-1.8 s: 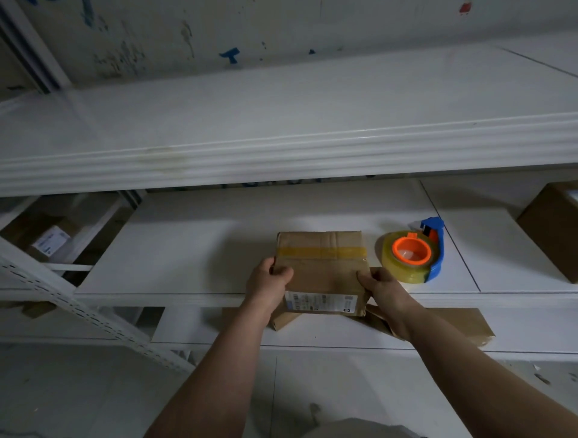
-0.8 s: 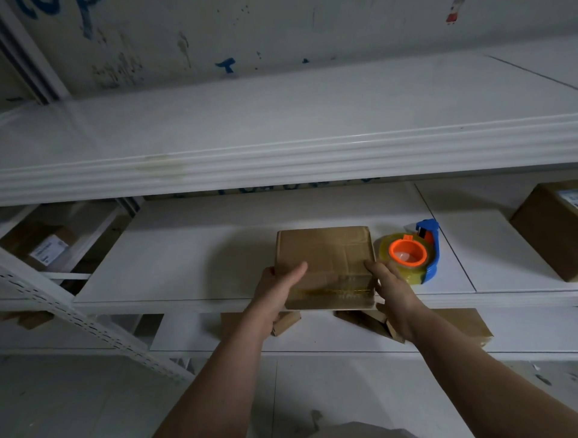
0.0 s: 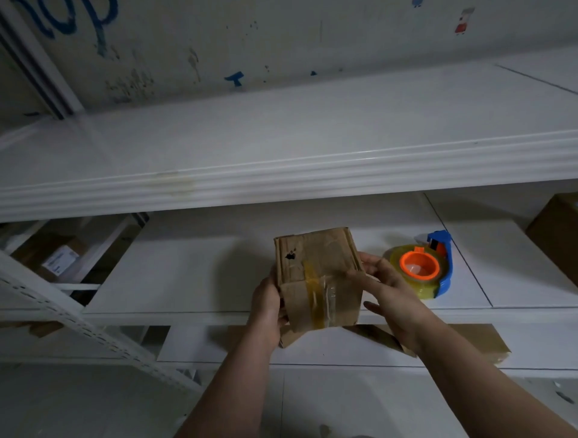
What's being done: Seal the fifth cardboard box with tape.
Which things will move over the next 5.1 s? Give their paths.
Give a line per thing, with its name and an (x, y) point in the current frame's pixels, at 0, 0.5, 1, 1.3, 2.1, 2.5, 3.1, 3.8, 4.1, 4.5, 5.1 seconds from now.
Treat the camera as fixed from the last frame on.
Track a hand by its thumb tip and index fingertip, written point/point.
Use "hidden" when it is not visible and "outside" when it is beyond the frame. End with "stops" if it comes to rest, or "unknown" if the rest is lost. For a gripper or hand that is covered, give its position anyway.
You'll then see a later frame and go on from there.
small cardboard box with yellow tape: (318, 279) (321, 256) stops
blue and orange tape dispenser: (422, 266) (422, 266) (422, 266) (437, 259) (421, 333) (312, 359) (225, 338) (226, 261) (232, 251) (239, 260) (263, 272)
left hand: (279, 267)/(297, 276) (308, 235)/(292, 244) (373, 235)/(371, 238) (450, 272)/(440, 265) (413, 342)/(410, 304) (317, 420)/(303, 316) (210, 365)/(223, 295) (218, 289)/(222, 247) (218, 277)/(229, 237) (222, 282)/(237, 249) (250, 293)/(257, 269)
right hand: (348, 271)/(351, 256) (342, 235)/(353, 215) (408, 250)/(403, 237) (493, 277)/(486, 263) (466, 301)/(447, 318) (347, 322)/(338, 331) (389, 289)/(377, 285) (379, 231)/(371, 226) (377, 228)/(370, 222) (366, 247)/(361, 245) (352, 259)/(371, 255)

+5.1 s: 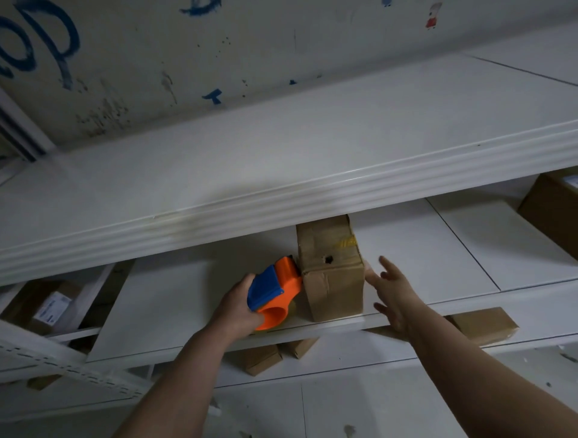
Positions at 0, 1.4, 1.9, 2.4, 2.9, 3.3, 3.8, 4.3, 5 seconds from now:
small cardboard box with yellow tape: (331, 268) (405, 268) (450, 273) (429, 285) (422, 267) (424, 266) (431, 263) (420, 264) (459, 280)
blue and orange tape dispenser: (273, 293) (381, 276) (447, 255) (451, 252) (350, 287) (354, 288) (354, 290) (359, 293) (456, 257)
left hand: (263, 317)/(266, 290) (367, 295)/(364, 242) (418, 266)/(421, 215) (408, 256)/(433, 210) (316, 291)/(330, 249) (318, 290)/(332, 249) (319, 296)/(330, 256) (325, 299)/(332, 258) (402, 258)/(426, 205)
right hand: (360, 266)/(377, 257) (439, 240)/(431, 260) (482, 248)/(472, 233) (468, 285)/(453, 221) (469, 284)/(447, 233) (436, 307)/(430, 244) (411, 322)/(395, 264) (438, 298)/(436, 236) (476, 305)/(482, 225)

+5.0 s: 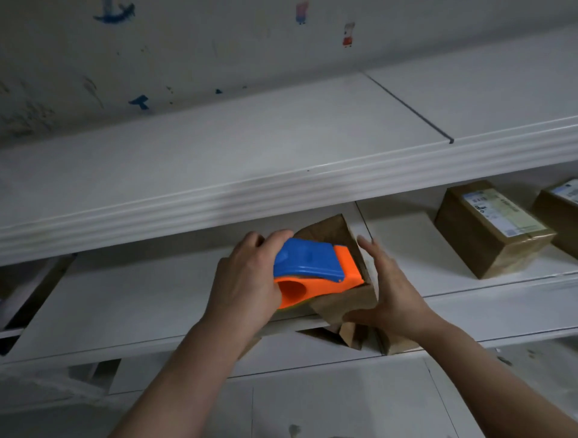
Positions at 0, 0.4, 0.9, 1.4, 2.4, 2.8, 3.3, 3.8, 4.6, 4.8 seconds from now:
small cardboard box with yellow tape: (341, 291) (357, 271) (351, 268) (353, 269) (337, 305) (330, 283) (325, 284) (332, 282) (339, 300) (347, 305)
blue and orange tape dispenser: (313, 271) (273, 270) (281, 284) (284, 285) (339, 281) (224, 284) (248, 295) (251, 298) (307, 273) (327, 272)
left hand: (266, 271)/(291, 221) (230, 277)/(248, 224) (243, 289)/(256, 250) (246, 283)/(259, 242) (301, 272)/(313, 234) (186, 292)/(199, 250) (215, 293)/(223, 264) (218, 298)/(224, 267) (259, 267)/(273, 222) (281, 260)/(299, 213)
right hand: (343, 315)/(356, 240) (366, 296)/(362, 226) (357, 303)/(336, 250) (343, 288)/(327, 264) (360, 302)/(356, 249) (371, 298)/(353, 255) (355, 309)/(341, 261) (315, 344)/(298, 286) (339, 306)/(355, 239) (337, 309)/(357, 228)

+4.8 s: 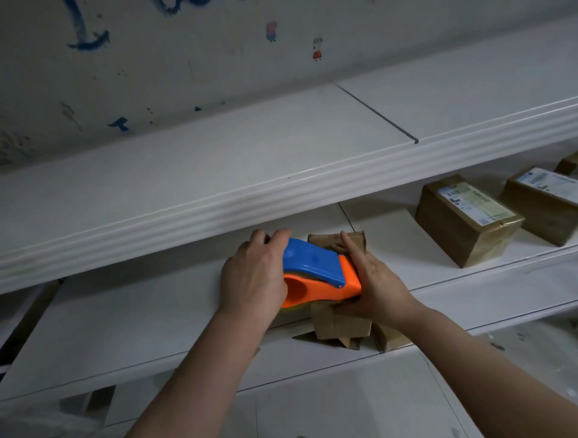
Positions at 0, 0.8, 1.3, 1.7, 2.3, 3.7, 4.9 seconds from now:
small cardboard box with yellow tape: (339, 303) (339, 288) (323, 285) (302, 307) (293, 290) (286, 283) (308, 278)
blue and orange tape dispenser: (316, 273) (271, 296) (257, 292) (295, 281) (189, 304) (223, 298) (248, 305)
left hand: (271, 266)/(285, 219) (228, 295)/(239, 261) (217, 294)/(227, 258) (260, 269)/(268, 237) (152, 308)/(158, 267) (182, 300)/(191, 266) (210, 305)/(212, 272)
right hand: (330, 309)/(341, 229) (342, 346)/(329, 279) (316, 313)/(305, 261) (314, 316)/(331, 252) (322, 314)/(318, 256) (275, 307)/(283, 252) (309, 312)/(294, 268)

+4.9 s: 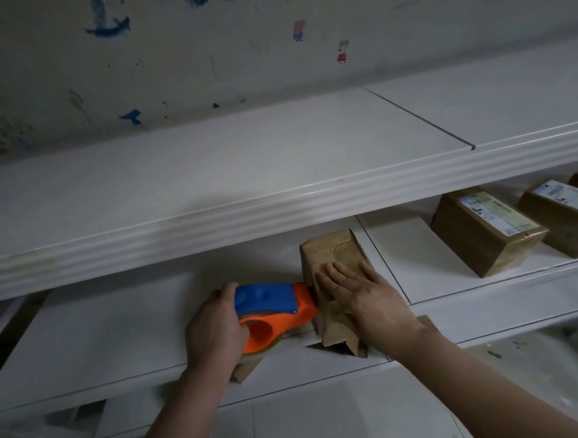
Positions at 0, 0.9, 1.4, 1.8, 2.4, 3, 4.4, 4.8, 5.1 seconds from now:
small cardboard box with yellow tape: (336, 284) (336, 312) (331, 295) (338, 292) (333, 290) (367, 288) (385, 304) (382, 289) (380, 288)
blue and orange tape dispenser: (273, 312) (334, 286) (238, 292) (258, 303) (273, 288) (281, 278) (394, 275) (321, 270) (300, 279)
left hand: (233, 312)/(235, 276) (299, 275)/(306, 237) (205, 294)/(213, 257) (223, 302)/(230, 271) (239, 297)/(235, 257) (238, 282)/(242, 239) (348, 269)/(353, 241) (280, 263)/(289, 232) (264, 278)/(273, 247)
right hand: (337, 320)/(322, 274) (337, 317)/(347, 256) (344, 322)/(344, 258) (317, 336)/(321, 270) (338, 302)/(348, 242) (371, 312)/(377, 249) (395, 314)/(419, 244) (402, 322)/(415, 250) (399, 321)/(396, 256)

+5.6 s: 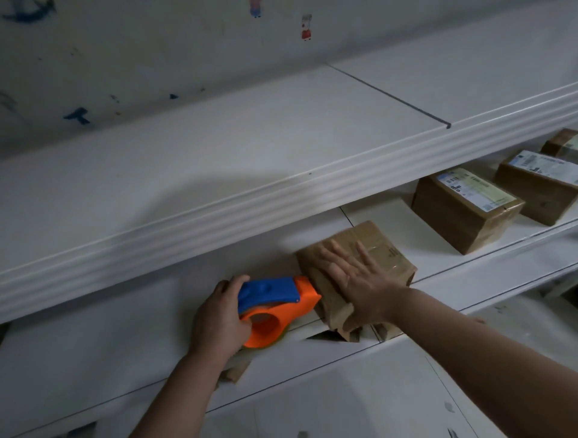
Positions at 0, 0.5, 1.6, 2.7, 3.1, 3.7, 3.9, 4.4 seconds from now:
small cardboard box with yellow tape: (356, 274) (354, 272) (360, 270) (360, 270) (359, 271) (356, 271) (350, 271) (333, 280)
blue and orange tape dispenser: (275, 306) (235, 326) (250, 313) (249, 296) (242, 311) stops
left hand: (247, 315)/(248, 272) (204, 334)/(232, 292) (233, 307)/(239, 281) (240, 335)/(247, 291) (290, 279)/(287, 262) (332, 281)/(324, 277) (320, 281)/(313, 278) (315, 275)/(273, 264)
right hand: (337, 321)/(318, 253) (325, 317)/(310, 257) (324, 318)/(307, 259) (323, 317)/(306, 258) (337, 285)/(319, 248) (369, 261)/(374, 242) (365, 257)/(370, 241) (354, 267)/(354, 263)

